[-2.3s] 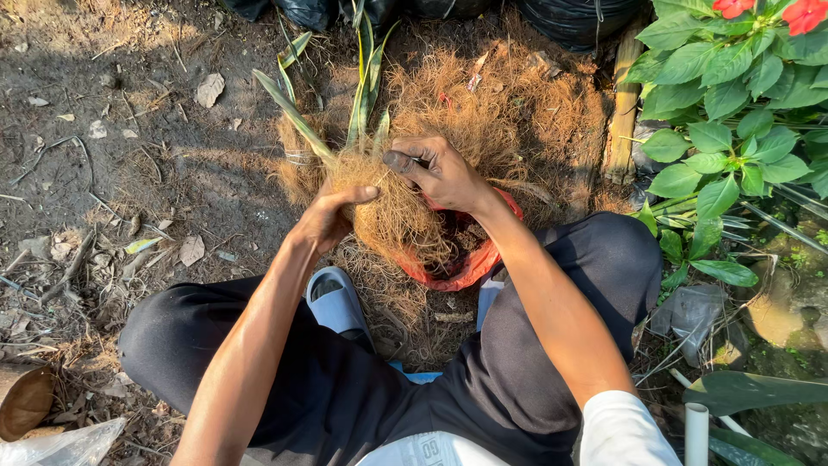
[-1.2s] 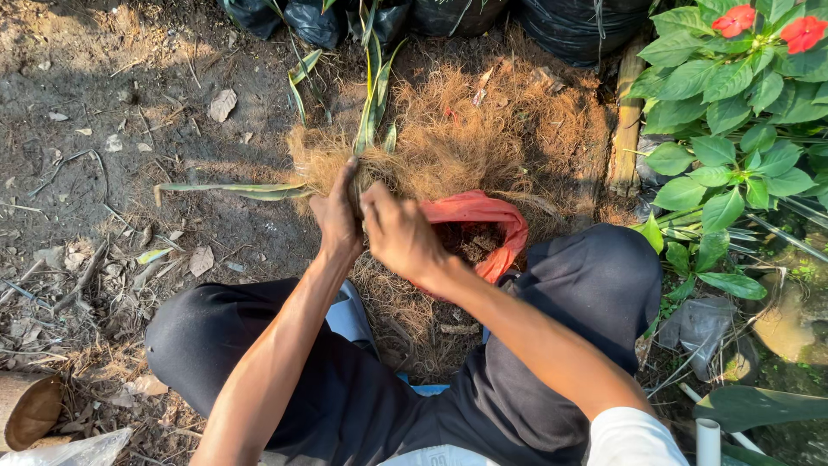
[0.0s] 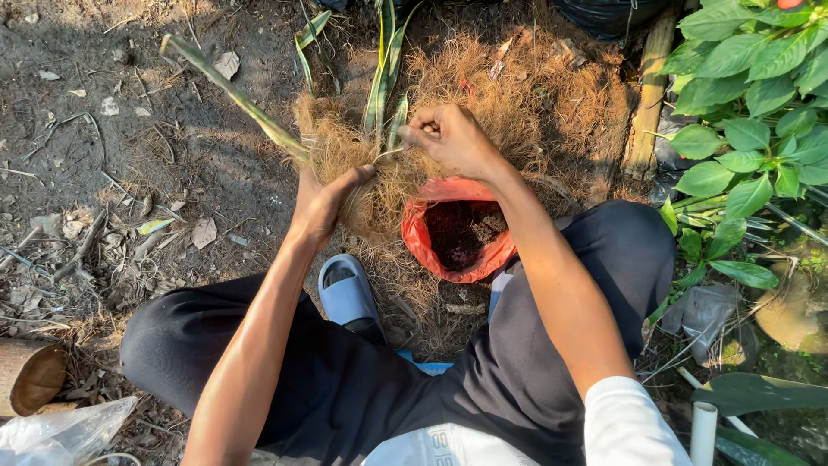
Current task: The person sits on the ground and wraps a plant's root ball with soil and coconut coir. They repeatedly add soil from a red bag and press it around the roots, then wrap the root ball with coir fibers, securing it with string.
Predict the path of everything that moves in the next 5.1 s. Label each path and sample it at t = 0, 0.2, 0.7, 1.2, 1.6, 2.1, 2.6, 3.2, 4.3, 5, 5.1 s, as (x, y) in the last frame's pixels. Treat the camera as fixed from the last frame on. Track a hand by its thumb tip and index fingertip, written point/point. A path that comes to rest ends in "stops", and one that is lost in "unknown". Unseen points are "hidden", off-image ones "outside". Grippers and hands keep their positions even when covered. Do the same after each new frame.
snake plant with coir-wrapped root ball: (356, 175) (352, 170) (344, 138) (363, 139) (371, 155) (361, 159) (351, 153) (323, 141) (363, 134) (375, 150) (371, 156)
thin white string: (389, 153) (382, 151) (375, 162) (367, 173) (379, 149) (391, 124) (366, 147) (330, 177) (401, 144) hidden hidden
left hand: (363, 175)/(349, 152) (361, 154)/(356, 144) (371, 129)/(351, 127) (358, 118)/(332, 115) (333, 127)/(348, 123) (373, 146)/(342, 137) (379, 163)/(345, 130) (288, 126)/(297, 117) (375, 118)/(325, 108) (339, 115)/(358, 114) (343, 125)/(356, 124)
right hand: (404, 137)/(405, 149) (400, 150)/(391, 151) (389, 168)/(380, 162) (370, 214)/(376, 211) (387, 195)/(382, 203) (419, 144)/(404, 137) (412, 146)/(411, 150) (353, 225)/(351, 222) (408, 165)/(407, 182) (413, 207)/(409, 194) (418, 195)/(410, 174)

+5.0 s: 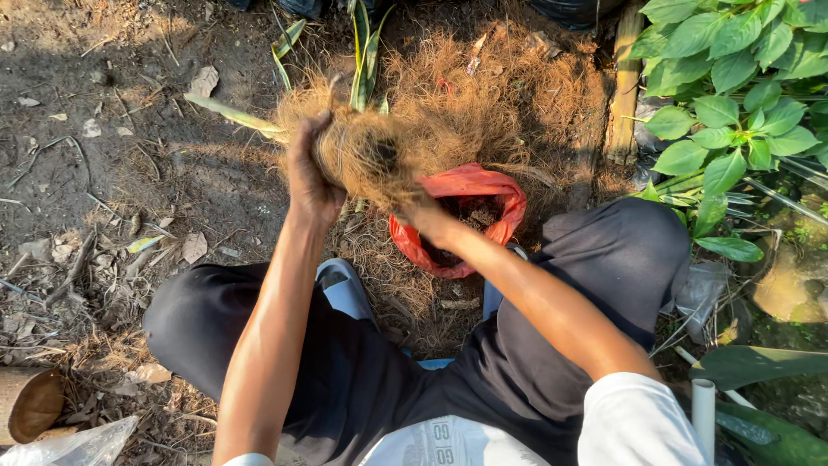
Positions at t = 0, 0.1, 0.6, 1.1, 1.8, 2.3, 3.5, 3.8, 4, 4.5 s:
snake plant with coir-wrapped root ball: (352, 151) (349, 158) (334, 162) (316, 142) (335, 149) (366, 189) (341, 131) (326, 121) (339, 142) (353, 177)
thin white string: hidden hidden hidden (346, 155) (368, 168) (382, 176) (363, 142) (319, 125) (330, 153) (368, 179)
left hand: (313, 118)/(333, 116) (318, 127)/(332, 127) (343, 151)/(328, 136) (299, 121)/(306, 113) (305, 116)/(323, 111) (373, 182)/(353, 161) (308, 113)/(324, 105) (276, 99)/(310, 91) (285, 111)/(317, 110) (337, 152)/(349, 151)
right hand: (396, 206)/(391, 194) (400, 195)/(391, 173) (381, 158)/(381, 172) (362, 187)/(353, 192) (383, 190)/(376, 167) (390, 125)/(394, 143) (359, 210)/(357, 201) (370, 224)/(370, 227) (372, 208)/(367, 201) (399, 125)/(398, 142)

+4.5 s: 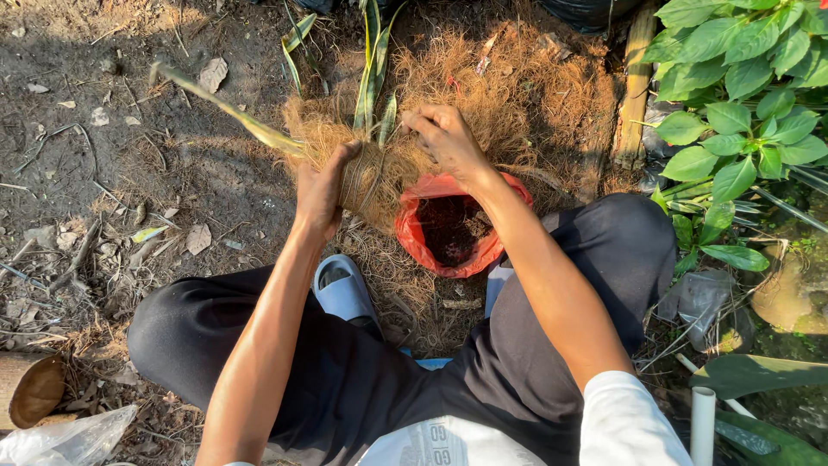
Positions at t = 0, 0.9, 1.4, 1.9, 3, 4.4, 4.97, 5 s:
snake plant with coir-wrapped root ball: (360, 172) (358, 134) (368, 168) (358, 160) (267, 112) (260, 145) stops
thin white string: (375, 175) (365, 145) (375, 168) hidden hidden hidden hidden hidden
left hand: (345, 147)/(357, 146) (316, 111)/(336, 101) (340, 139)/(351, 140) (371, 134)/(328, 138) (276, 106)/(253, 109) (287, 81)/(282, 70) (432, 226)/(388, 201) (432, 230)/(386, 204)
right hand: (408, 120)/(407, 138) (376, 200)/(372, 209) (409, 166)/(402, 146) (387, 170)/(393, 155) (281, 121)/(299, 100) (441, 168)/(434, 164) (544, 217)/(546, 210) (543, 219)/(545, 213)

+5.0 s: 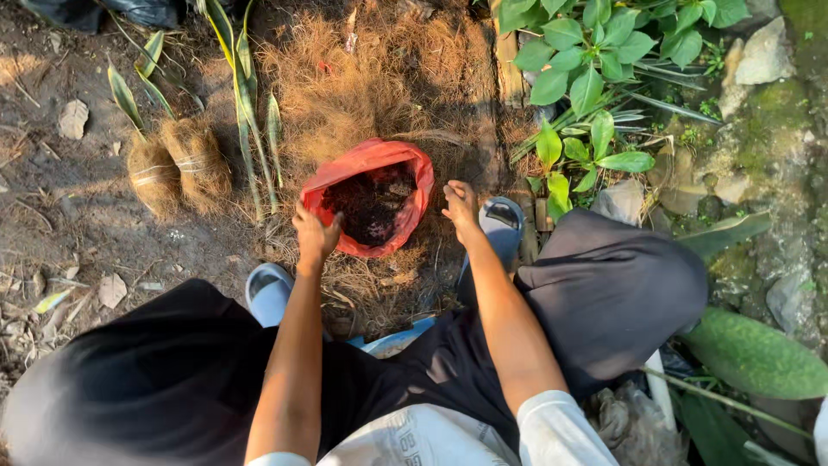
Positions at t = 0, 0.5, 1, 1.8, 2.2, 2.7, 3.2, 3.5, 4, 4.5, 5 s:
left hand: (342, 215)/(294, 200) (349, 208)/(315, 191) (344, 201)/(354, 198) (347, 202)/(334, 193) (345, 197)/(334, 180) (345, 221)/(336, 211) (350, 215)/(348, 214) (339, 228)/(329, 232) (342, 215)/(314, 211) (340, 214)/(326, 205) (339, 224)/(332, 221)
right hand: (446, 186)/(449, 180) (422, 176)/(443, 164) (390, 184)/(390, 191) (399, 188)/(404, 185) (404, 179)/(397, 193) (394, 207)/(414, 210) (409, 185)/(416, 191) (406, 183)/(423, 191) (404, 190)/(411, 200) (404, 192)/(411, 196) (390, 193)/(408, 202)

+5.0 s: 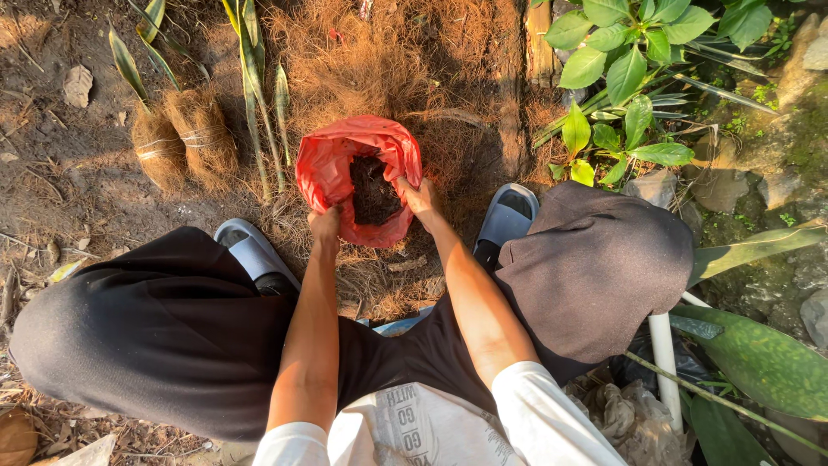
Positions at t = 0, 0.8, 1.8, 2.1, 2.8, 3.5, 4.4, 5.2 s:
red plastic bag of soil: (360, 179) (364, 178) (356, 182) (365, 175) (362, 170) (365, 179) (374, 181) (377, 179)
left hand: (341, 203)/(334, 200) (349, 204)/(327, 208) (322, 186)/(317, 172) (341, 189)/(326, 181) (345, 198)/(329, 191) (336, 204)/(288, 201) (346, 200)/(322, 184) (354, 177)/(353, 175)
right hand: (391, 168)/(411, 177) (399, 166)/(416, 185) (390, 182)/(401, 189) (414, 164)/(428, 173) (415, 169)/(417, 173) (427, 177)/(443, 148) (409, 182)/(405, 178) (401, 169)/(400, 157)

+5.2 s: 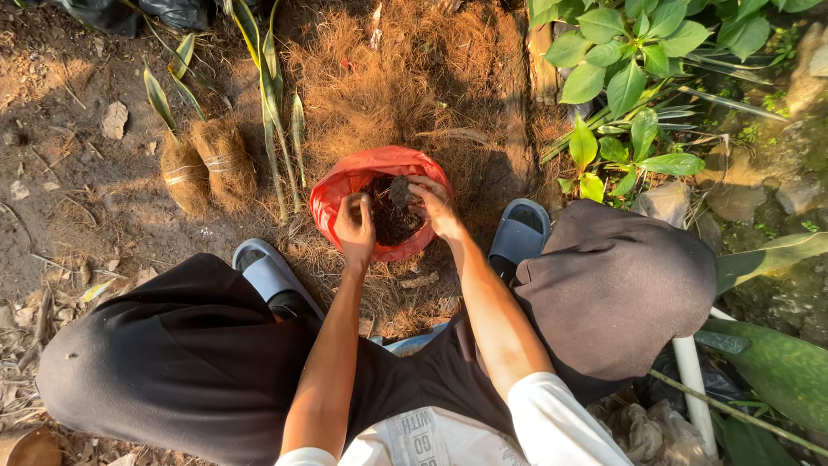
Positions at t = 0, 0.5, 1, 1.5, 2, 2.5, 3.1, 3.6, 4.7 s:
clump of dark soil: (399, 192) (386, 184) (275, 189) (226, 232) (234, 215) (248, 217) (253, 224) (261, 221) (272, 211)
short snake plant leaf cutting: (298, 124) (298, 124) (298, 124) (298, 124) (298, 124) (286, 131) (293, 136) (322, 178) (364, 136)
left hand: (365, 197)/(363, 196) (373, 174)/(388, 165) (246, 178)/(268, 165) (197, 231)/(211, 209) (206, 210)/(223, 193) (223, 214)/(238, 198) (228, 221)/(239, 208) (236, 218)/(245, 203) (243, 206)/(257, 196)
right hand: (409, 189)/(408, 178) (400, 174)/(398, 167) (377, 164)/(374, 160) (293, 169)/(293, 164) (294, 133)/(298, 112) (286, 121)/(293, 125) (308, 143)/(289, 122) (322, 178)/(328, 175) (369, 143)/(375, 139)

